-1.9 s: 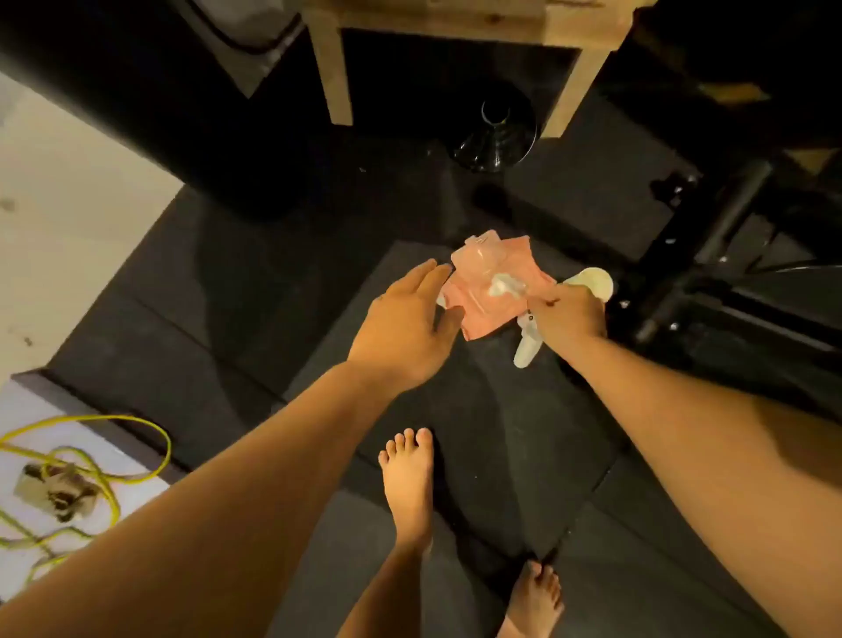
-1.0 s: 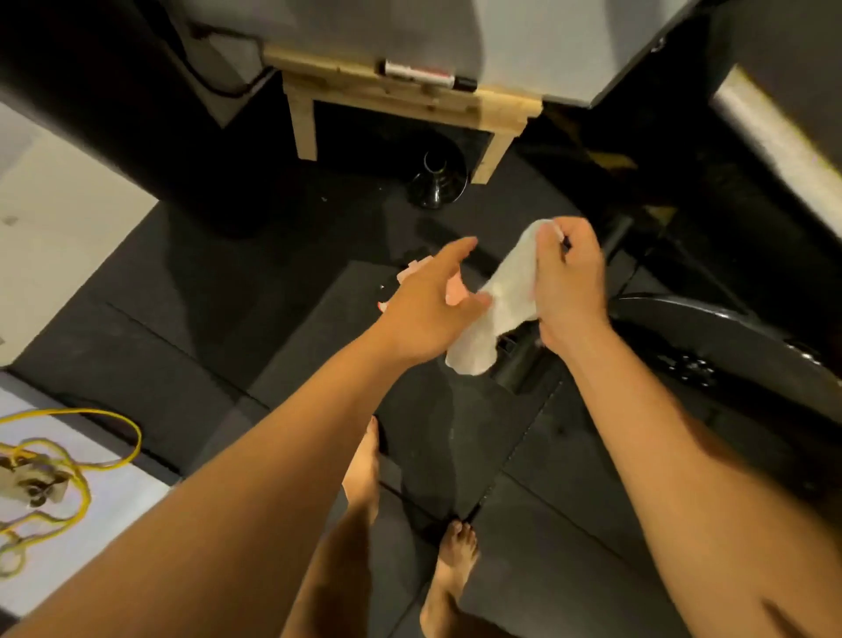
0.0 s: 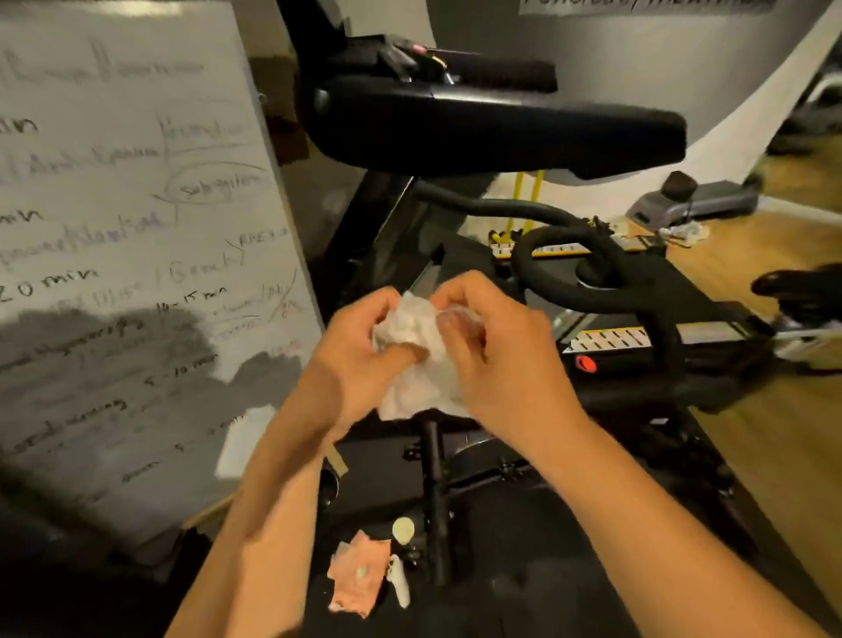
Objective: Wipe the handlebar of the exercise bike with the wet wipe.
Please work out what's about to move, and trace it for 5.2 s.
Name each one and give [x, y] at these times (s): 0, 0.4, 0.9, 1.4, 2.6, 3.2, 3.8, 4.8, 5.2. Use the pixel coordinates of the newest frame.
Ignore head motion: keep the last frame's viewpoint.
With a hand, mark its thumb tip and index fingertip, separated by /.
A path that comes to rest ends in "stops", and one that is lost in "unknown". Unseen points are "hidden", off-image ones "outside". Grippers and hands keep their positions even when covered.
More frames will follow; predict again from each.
white wet wipe: [421, 358] [517, 397] hidden hidden [640, 390] [630, 317] [660, 332] [610, 251] [617, 265]
left hand: [425, 350]/[425, 335] [495, 364]/[504, 350] [481, 360]/[483, 352] [509, 362]/[499, 361] [628, 388]/[612, 380] [643, 356]/[639, 346] [613, 305]/[603, 297] [611, 262]/[591, 263] [618, 242]/[608, 244]
right hand: [446, 321]/[432, 315] [541, 386]/[525, 378] [481, 407]/[468, 367] [519, 410]/[501, 342] [678, 374]/[661, 361] [645, 305]/[638, 307] [670, 318]/[653, 322] [624, 240]/[614, 244] [624, 254]/[620, 241]

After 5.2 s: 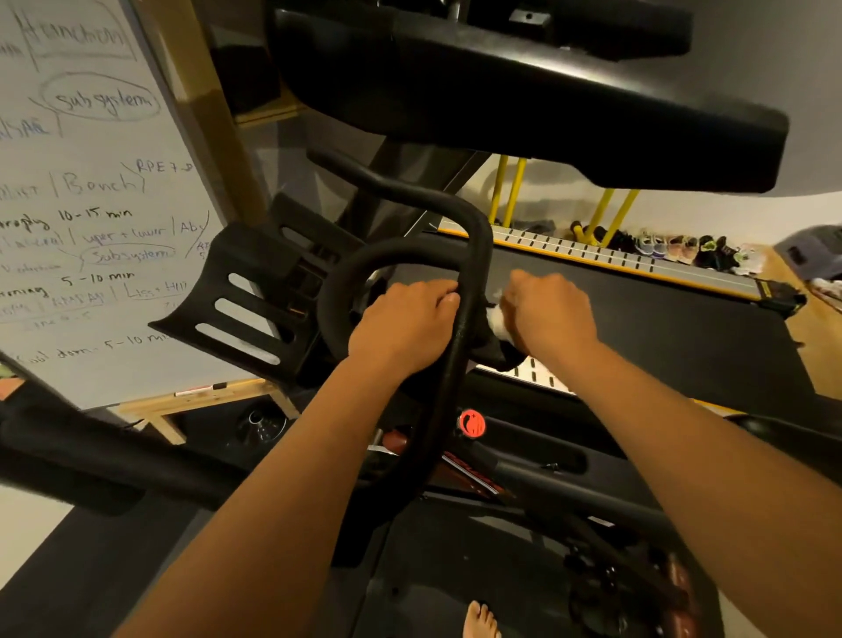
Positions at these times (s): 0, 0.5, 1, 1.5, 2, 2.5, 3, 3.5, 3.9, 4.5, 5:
white wet wipe: [499, 320] [491, 323] [433, 356] [471, 315] [490, 361] [458, 326] [430, 294] [330, 272] [357, 375] [418, 397] [384, 260]
left hand: [453, 290]/[461, 288] [414, 284]/[431, 286] [397, 270]/[417, 274] [421, 287]/[438, 287] [363, 294]/[376, 256] [326, 295]/[316, 276] [309, 302]/[314, 281] [310, 301]/[318, 292] [282, 297]/[311, 294] [286, 288]/[316, 285] [316, 240]/[326, 228]
right hand: [511, 307]/[519, 288] [495, 287]/[494, 290] [437, 384]/[433, 382] [455, 343]/[449, 343] [476, 389]/[471, 395] [444, 273]/[446, 286] [425, 292]/[424, 294] [330, 253]/[321, 250] [376, 387]/[364, 397] [435, 403]/[421, 406] [383, 257]/[386, 267]

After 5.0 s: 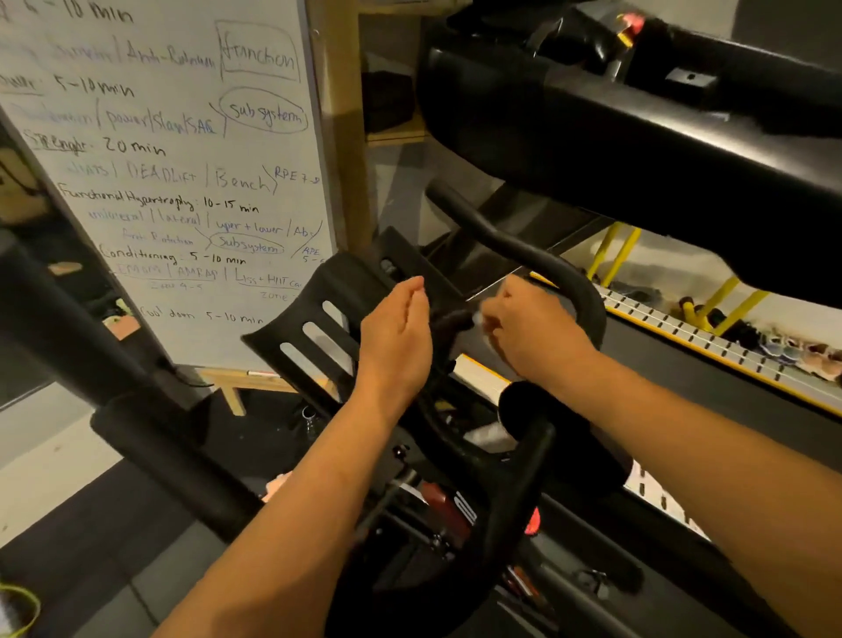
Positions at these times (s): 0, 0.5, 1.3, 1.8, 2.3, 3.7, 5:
white wet wipe: [482, 322] [548, 324] [547, 258] [576, 324] [572, 283] [518, 236] [602, 317]
left hand: [419, 290]/[430, 277] [491, 333]/[493, 272] [534, 339]/[554, 319] [561, 301]/[539, 325] [548, 296]/[538, 251] [499, 236]/[497, 204] [584, 316]/[584, 305]
right hand: [480, 319]/[481, 331] [553, 311]/[547, 319] [562, 252]/[553, 253] [598, 336]/[590, 334] [588, 286]/[581, 281] [524, 241]/[518, 249] [607, 333]/[589, 329]

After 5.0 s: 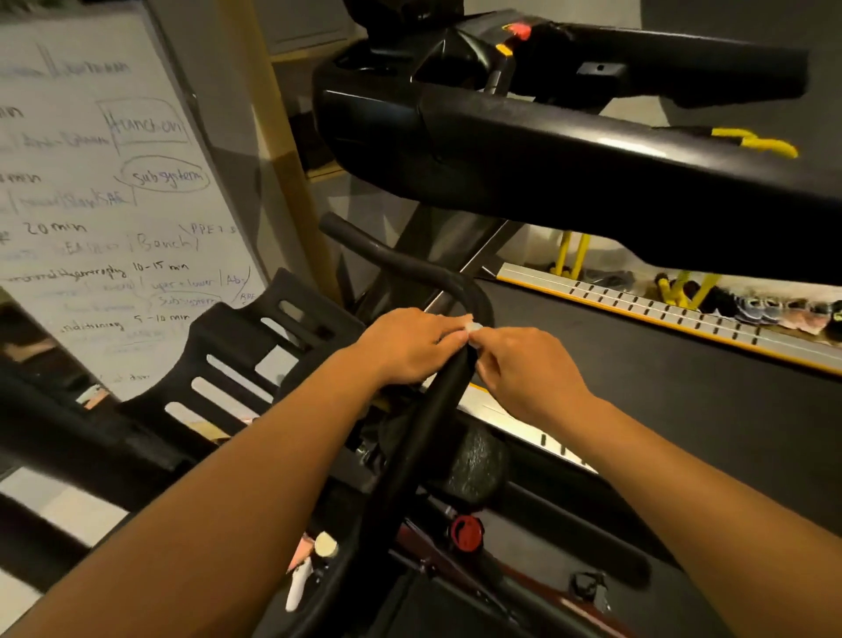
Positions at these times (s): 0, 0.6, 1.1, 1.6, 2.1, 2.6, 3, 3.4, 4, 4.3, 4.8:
white wet wipe: [472, 330] [395, 457] [177, 506] [198, 462] [212, 435] [245, 434] [219, 345] [232, 304] [279, 315] [338, 334] [362, 324]
left hand: [462, 330]/[471, 317] [332, 431]/[353, 386] [168, 453]/[163, 389] [172, 479]/[134, 405] [186, 467]/[139, 401] [195, 466]/[164, 399] [214, 431]/[191, 354] [242, 385]/[222, 316] [245, 392]/[220, 319] [243, 396]/[223, 321] [245, 393]/[227, 321]
right hand: [476, 346]/[466, 343] [405, 482]/[393, 448] [184, 505]/[178, 504] [204, 445]/[203, 467] [217, 429]/[223, 430] [245, 422]/[241, 407] [235, 337]/[226, 337] [249, 295]/[234, 300] [290, 318]/[279, 315] [321, 341]/[324, 337] [372, 317]/[368, 321]

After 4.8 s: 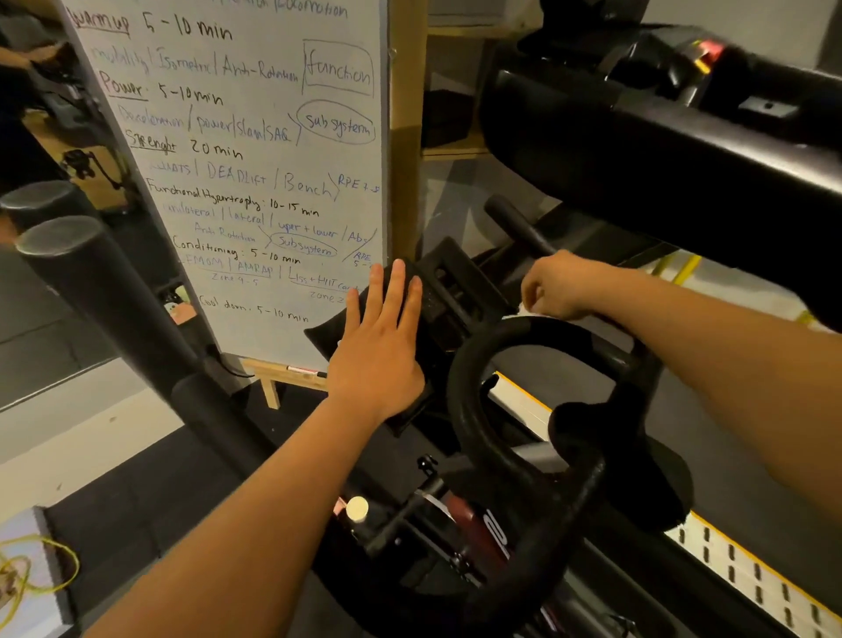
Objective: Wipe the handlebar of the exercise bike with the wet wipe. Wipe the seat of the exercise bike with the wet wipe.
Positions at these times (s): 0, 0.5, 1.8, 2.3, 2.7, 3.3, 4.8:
white wet wipe: [524, 312] [664, 430] outside outside outside outside outside
left hand: [410, 349]/[414, 276] [554, 435]/[559, 383] outside outside outside outside outside
right hand: [539, 307]/[529, 311] [671, 449]/[652, 458] outside outside outside outside outside

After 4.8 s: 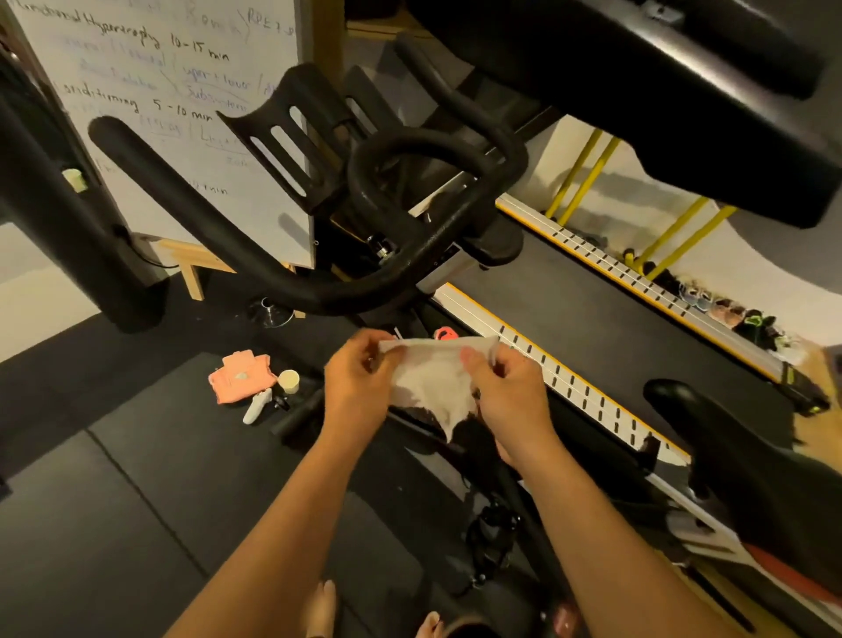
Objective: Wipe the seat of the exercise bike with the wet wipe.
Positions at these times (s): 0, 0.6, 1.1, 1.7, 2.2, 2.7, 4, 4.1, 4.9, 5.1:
white wet wipe: [437, 379] [409, 337] [395, 275] [366, 304] [376, 297] [384, 296] [396, 292] [383, 298] [420, 335] [420, 360]
left hand: [397, 349]/[400, 344] [419, 336]/[430, 330] [437, 275]/[417, 277] [395, 328]/[375, 317] [413, 326]/[385, 292] [424, 313]/[384, 284] [419, 290]/[388, 281] [410, 323]/[380, 294] [404, 359]/[404, 339] [413, 388]/[409, 361]
right hand: [469, 346]/[459, 356] [488, 320]/[471, 298] [477, 258]/[489, 215] [476, 266]/[489, 219] [476, 263]/[490, 219] [475, 266]/[487, 219] [493, 280]/[487, 221] [497, 291]/[496, 229] [451, 375]/[447, 363] [423, 366]/[416, 371]

